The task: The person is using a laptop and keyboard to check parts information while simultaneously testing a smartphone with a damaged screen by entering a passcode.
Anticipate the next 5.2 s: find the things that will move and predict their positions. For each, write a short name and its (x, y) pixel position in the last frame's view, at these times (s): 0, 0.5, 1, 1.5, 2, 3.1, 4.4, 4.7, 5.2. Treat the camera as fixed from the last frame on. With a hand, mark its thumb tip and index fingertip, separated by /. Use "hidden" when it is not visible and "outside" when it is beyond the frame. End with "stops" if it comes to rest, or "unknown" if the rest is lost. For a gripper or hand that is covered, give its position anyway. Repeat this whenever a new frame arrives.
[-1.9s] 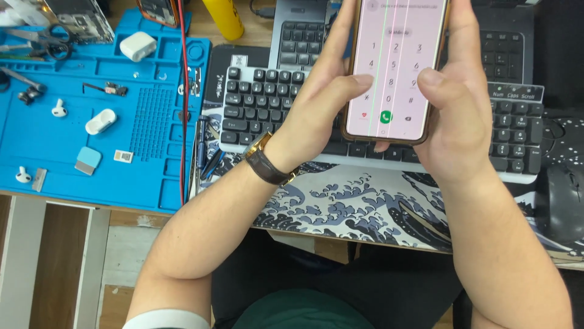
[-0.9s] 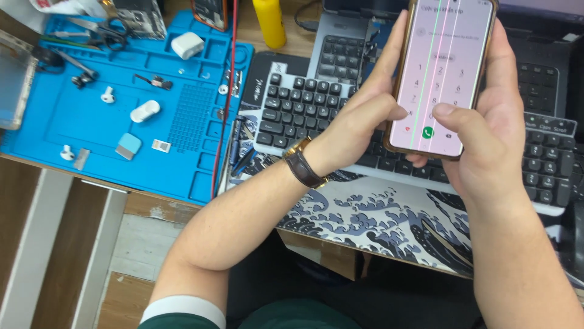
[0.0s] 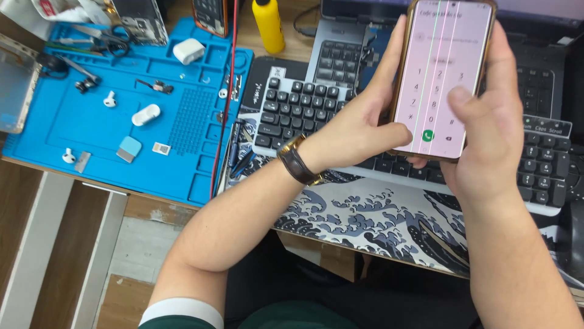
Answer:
smartphone in a brownish clear case: (441, 77) (445, 80) (450, 80) (451, 79) (452, 80) (428, 85) stops
left hand: (414, 132)/(402, 17) (429, 153)/(410, 18) (426, 157)/(412, 26) (426, 156)/(414, 26) (428, 157)/(413, 28) (406, 77)/(398, 41) (424, 87)/(401, 27) (420, 83)/(399, 29) (406, 74)/(399, 28)
right hand: (452, 92)/(484, 17) (471, 90)/(495, 14) (479, 97)/(510, 17) (478, 96)/(513, 20) (477, 97)/(514, 21) (447, 99)/(484, 33) (454, 104)/(488, 20) (452, 102)/(485, 24) (455, 103)/(479, 24)

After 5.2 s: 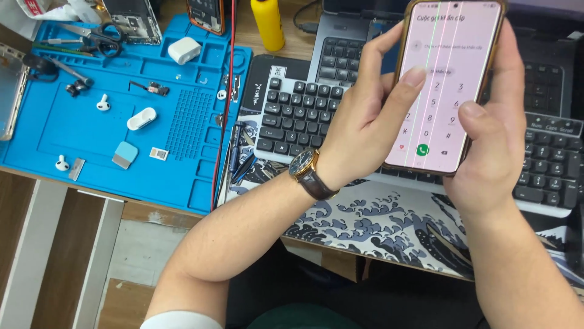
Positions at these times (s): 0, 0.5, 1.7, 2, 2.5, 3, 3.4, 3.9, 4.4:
smartphone in a brownish clear case: (439, 86) (403, 90) (394, 68) (382, 63) (389, 46) (440, 102) (447, 105) (439, 105) (436, 104)
left hand: (414, 77)/(405, 25) (355, 59)/(413, 101) (342, 34)/(441, 40) (332, 34)/(426, 27) (331, 28)/(444, 29) (392, 80)/(464, 113) (390, 77)/(463, 105) (411, 90)/(474, 102) (396, 78)/(471, 96)
right hand: (467, 106)/(492, 20) (394, 175)/(437, 62) (402, 163)/(486, 29) (399, 154)/(490, 32) (434, 132)/(528, 43) (532, 87)/(476, 31) (558, 99)/(469, 58) (540, 92)/(460, 49) (539, 91)/(455, 50)

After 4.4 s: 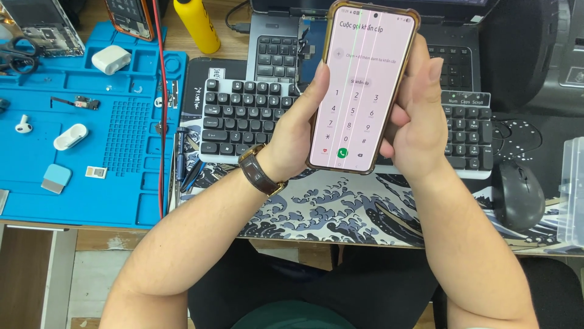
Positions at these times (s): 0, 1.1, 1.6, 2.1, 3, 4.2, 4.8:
left hand: (322, 68)/(390, 79) (324, 69)/(382, 78) (330, 73)/(380, 72) (332, 76)/(382, 78) (330, 76)/(386, 88) (333, 76)/(384, 87) (337, 79)/(375, 72)
right hand: (428, 67)/(369, 39) (412, 63)/(372, 36) (405, 62)/(381, 71) (412, 63)/(384, 77) (406, 61)/(386, 77) (409, 61)/(385, 70) (409, 63)/(382, 65)

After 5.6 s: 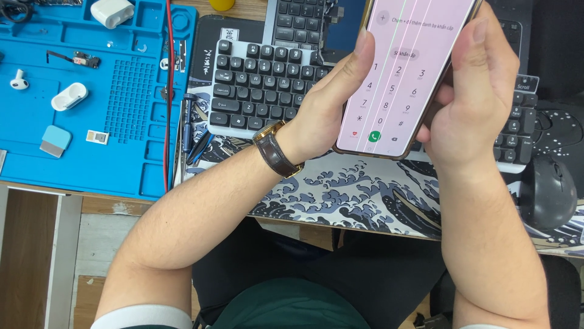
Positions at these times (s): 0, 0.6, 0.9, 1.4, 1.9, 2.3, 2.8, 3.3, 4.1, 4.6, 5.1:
smartphone in a brownish clear case: (402, 62) (404, 64) (404, 65) (404, 64) (405, 63) (401, 65) (403, 65) (365, 29) (360, 28) (357, 25) (361, 25)
left hand: (365, 41)/(421, 49) (365, 44)/(424, 52) (365, 44)/(424, 50) (365, 44)/(424, 47) (367, 45)/(431, 64) (363, 49)/(433, 57) (369, 44)/(425, 64) (323, 7)/(404, 26) (323, 2)/(400, 11) outside/(403, 7) outside/(405, 17)
right hand: (475, 23)/(431, 38) (479, 27)/(438, 45) (479, 31)/(441, 53) (476, 31)/(441, 50) (477, 34)/(447, 46) (477, 34)/(445, 56) (476, 29)/(450, 60) (370, 96)/outside (357, 111)/outside (359, 104)/outside (357, 111)/outside

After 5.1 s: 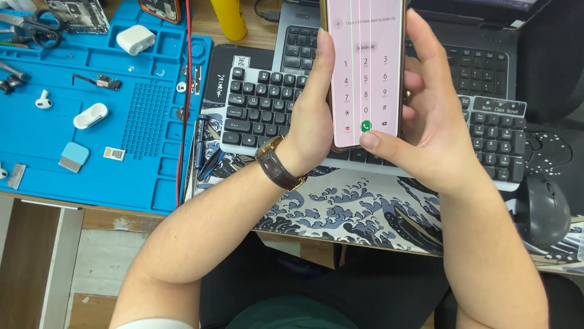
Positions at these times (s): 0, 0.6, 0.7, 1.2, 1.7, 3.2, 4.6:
smartphone in a brownish clear case: (366, 60) (367, 65) (368, 63) (371, 59) (370, 63) (371, 67) (374, 81)
left hand: (322, 38)/(404, 54) (324, 42)/(405, 56) (324, 41)/(405, 55) (325, 42)/(405, 63) (325, 43)/(410, 64) (330, 48)/(408, 69) (339, 66)/(359, 37)
right hand: (363, 134)/(409, 19) (367, 131)/(409, 22) (371, 128)/(409, 20) (370, 128)/(407, 26) (360, 133)/(405, 28) (387, 132)/(406, 33) (357, 150)/(398, 37)

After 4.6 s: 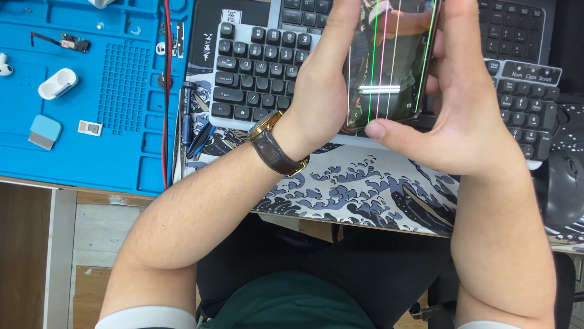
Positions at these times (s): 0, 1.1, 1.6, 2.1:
smartphone in a brownish clear case: (391, 38) (350, 2) (308, 142) (313, 157)
left hand: (347, 18)/outside (366, 11)/(437, 27) (366, 203)/(352, 143) (331, 210)/(324, 170)
right hand: (366, 124)/outside (552, 32)/outside unknown

